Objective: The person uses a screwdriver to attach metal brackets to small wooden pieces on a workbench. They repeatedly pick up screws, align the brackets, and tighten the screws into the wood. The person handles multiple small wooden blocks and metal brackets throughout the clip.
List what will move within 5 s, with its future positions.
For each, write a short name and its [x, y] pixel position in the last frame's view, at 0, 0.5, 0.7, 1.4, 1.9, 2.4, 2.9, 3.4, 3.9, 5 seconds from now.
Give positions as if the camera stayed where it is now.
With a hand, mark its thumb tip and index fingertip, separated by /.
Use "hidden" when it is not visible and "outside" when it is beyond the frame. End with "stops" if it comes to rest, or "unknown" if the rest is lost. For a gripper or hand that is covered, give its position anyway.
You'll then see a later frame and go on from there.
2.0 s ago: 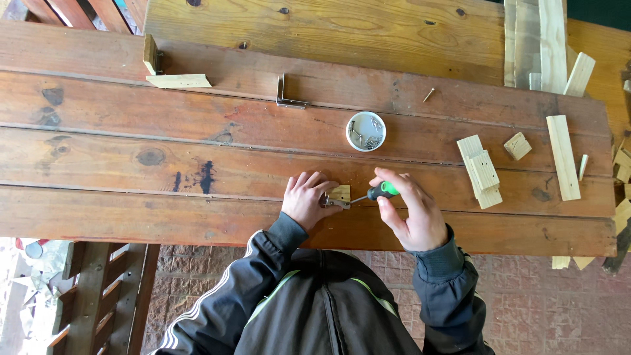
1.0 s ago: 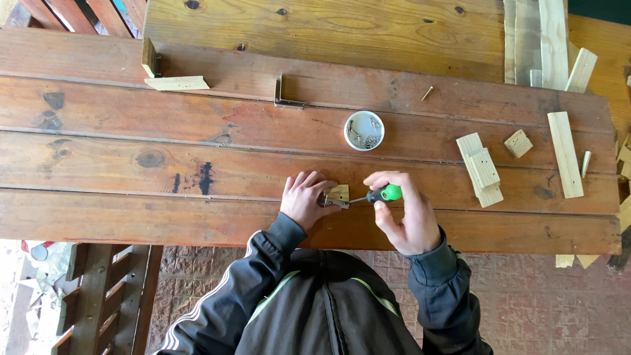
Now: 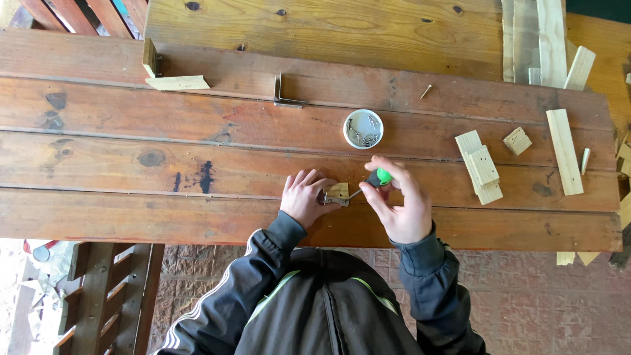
green and black screwdriver: [374, 180] [368, 184] [375, 184] [369, 193] [369, 189] [368, 189] [386, 193] [373, 196] [382, 187] [382, 195]
small metal screw: [347, 200] [347, 201] [347, 201] [346, 202] [342, 206] [348, 205] [353, 204] hidden hidden [360, 207]
right hand: [364, 181]/[375, 158] [358, 190]/[370, 171] [354, 186]/[383, 174] [371, 199]/[374, 180] [365, 190]/[373, 171] [358, 192]/[373, 178] [366, 187]/[383, 162] [373, 202]/[365, 179] [363, 191]/[392, 176] [373, 196]/[373, 178]

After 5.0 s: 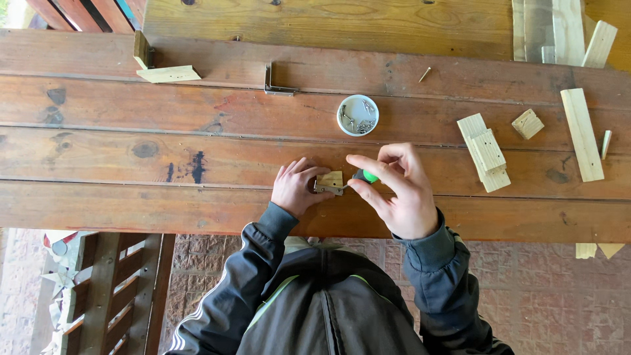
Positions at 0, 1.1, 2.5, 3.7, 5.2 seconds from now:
right hand: [354, 177]/[353, 158] [361, 174]/[361, 154] [359, 179]/[368, 166] [361, 178]/[356, 156] [353, 179]/[363, 167]

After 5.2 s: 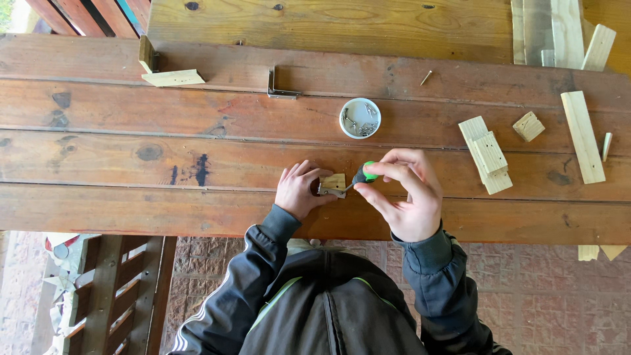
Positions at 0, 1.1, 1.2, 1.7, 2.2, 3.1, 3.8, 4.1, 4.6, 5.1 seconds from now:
green and black screwdriver: [363, 176] [371, 179] [370, 181] [374, 176] [366, 179] [371, 175] [371, 180] [371, 181] [374, 182] [378, 184]
right hand: [358, 181]/[367, 168] [381, 181]/[368, 168] [381, 183]/[362, 171] [371, 175]/[376, 151] [365, 184]/[363, 164] [374, 172]/[378, 156] [383, 187]/[379, 166] [373, 181]/[376, 165] [378, 186]/[379, 172] [391, 189]/[376, 166]

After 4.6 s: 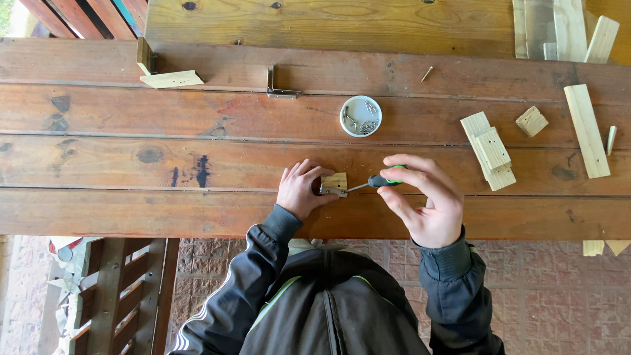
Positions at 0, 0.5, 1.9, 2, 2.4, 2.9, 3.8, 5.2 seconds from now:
green and black screwdriver: [378, 181] [360, 179] [355, 181] [351, 183] [333, 193] [331, 177] hidden [366, 176]
right hand: [382, 185]/[383, 171] [395, 188]/[380, 165] [388, 183]/[395, 147] [392, 186]/[383, 157] [380, 187]/[381, 165] [397, 189]/[380, 174] [383, 213]/[365, 194] [395, 179]/[403, 147]

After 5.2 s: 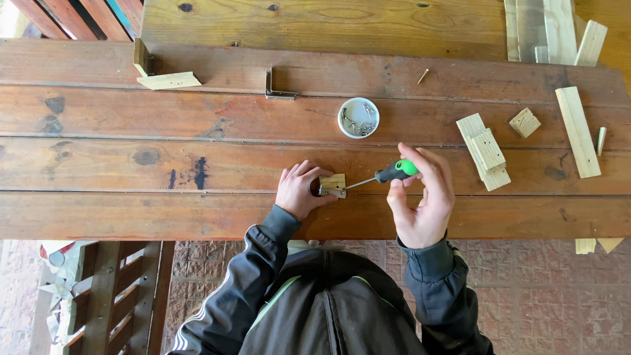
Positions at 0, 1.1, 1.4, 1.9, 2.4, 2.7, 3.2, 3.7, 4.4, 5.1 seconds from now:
green and black screwdriver: [385, 175] [378, 156] [374, 157] [390, 167] [377, 184] [361, 177] [346, 167] [346, 167] [376, 189] [343, 169]
small metal screw: [343, 189] [342, 190] [342, 189] [341, 194] [341, 194] [341, 194] [338, 193] [366, 122] hidden hidden
left hand: [335, 201]/[329, 176] [335, 201]/[329, 176] [334, 202]/[329, 176] [336, 201]/[328, 177] [334, 204]/[329, 178] [333, 204]/[329, 178] [335, 202]/[328, 178] [335, 201]/[328, 177] [321, 208]/[319, 187] [322, 202]/[319, 190]
right hand: [395, 179]/[403, 147] [373, 149]/[391, 113] [379, 161]/[392, 114] [416, 170]/[444, 167] [390, 201]/[397, 196] [363, 202]/[369, 190] [341, 194]/[338, 190] [365, 123]/[370, 116] [390, 215]/[398, 191] [395, 173]/[407, 151]

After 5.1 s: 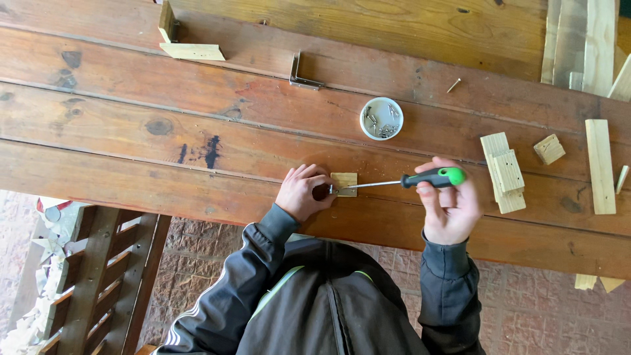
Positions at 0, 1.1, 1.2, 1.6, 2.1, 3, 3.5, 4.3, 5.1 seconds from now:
green and black screwdriver: [409, 180] [373, 180] [375, 182] [377, 185] [376, 183] [398, 185] [398, 186] [461, 219] [447, 231]
left hand: [333, 199]/[332, 186] [333, 198]/[331, 186] [333, 199]/[331, 186] [332, 199]/[331, 186] [333, 199]/[331, 185] [333, 198]/[331, 185] [332, 197]/[331, 185] [339, 200]/[339, 170] [337, 199]/[340, 170]
right hand: [419, 182]/[435, 161] [391, 188]/[401, 168] [388, 191]/[398, 171] [386, 195]/[395, 176] [388, 196]/[398, 178] [396, 196]/[404, 182] [377, 191]/[380, 162] [383, 191]/[412, 165] [393, 198]/[397, 175]

